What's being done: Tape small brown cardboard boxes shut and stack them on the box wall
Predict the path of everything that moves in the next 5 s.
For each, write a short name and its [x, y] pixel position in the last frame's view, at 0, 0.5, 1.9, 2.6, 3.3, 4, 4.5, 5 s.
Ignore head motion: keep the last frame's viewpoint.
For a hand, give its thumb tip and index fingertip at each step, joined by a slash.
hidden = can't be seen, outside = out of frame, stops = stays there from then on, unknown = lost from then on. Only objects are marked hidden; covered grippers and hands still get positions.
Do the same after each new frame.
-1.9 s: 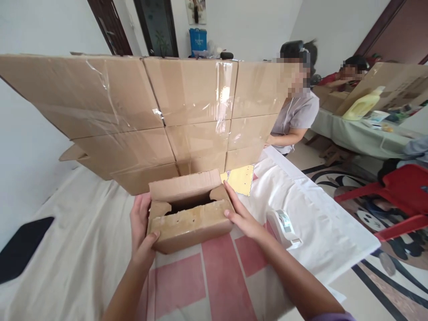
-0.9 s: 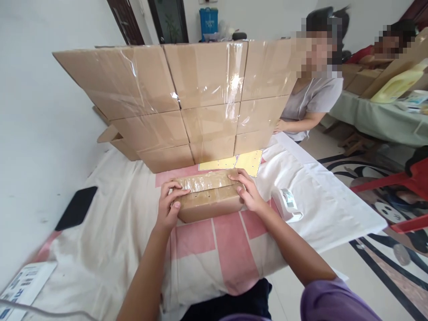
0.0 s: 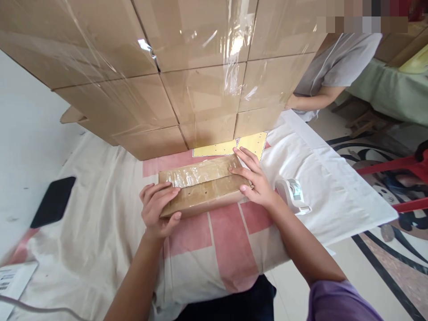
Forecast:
small brown cardboard box: [203, 186] [203, 188] [198, 196] [198, 196] [198, 196] [198, 196] [196, 189] [195, 188]
strip of clear tape: hidden hidden [313, 209] [310, 215] [309, 217] [249, 249] [181, 178] [185, 180]
left hand: [178, 209]/[177, 193] [180, 208]/[181, 199] [296, 218]/[304, 181] [296, 218]/[303, 181] [300, 220]/[304, 183] [241, 251]/[239, 258] [155, 179]/[151, 187] [170, 184]/[167, 186]
right hand: [237, 185]/[227, 174] [249, 184]/[242, 167] [319, 209]/[329, 206] [308, 217]/[320, 218] [308, 221]/[319, 217] [264, 254]/[284, 240] [209, 195]/[200, 174] [209, 196]/[198, 179]

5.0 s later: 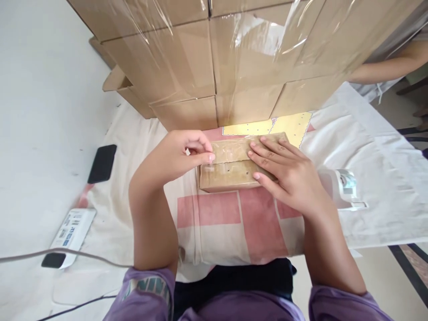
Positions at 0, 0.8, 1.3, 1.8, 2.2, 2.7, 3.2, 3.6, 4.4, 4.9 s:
strip of clear tape: [229, 153] [230, 152] [232, 153] [232, 153] [234, 152] [235, 152] [235, 153] [235, 153] [239, 149] [235, 148]
left hand: [216, 156]/[211, 158] [217, 157]/[214, 152] [220, 162]/[215, 155] [220, 162]/[215, 153] [220, 158]/[214, 150] [216, 161]/[217, 153] [213, 159]/[216, 152] [214, 159]/[217, 151] [222, 145]/[213, 143] [201, 132]/[206, 139]
right hand: [254, 174]/[243, 154] [254, 171]/[245, 154] [256, 173]/[246, 155] [256, 173]/[247, 156] [257, 173]/[248, 156] [256, 173]/[249, 156] [255, 175]/[249, 157] [256, 175]/[249, 157] [271, 171]/[287, 130] [273, 188]/[290, 131]

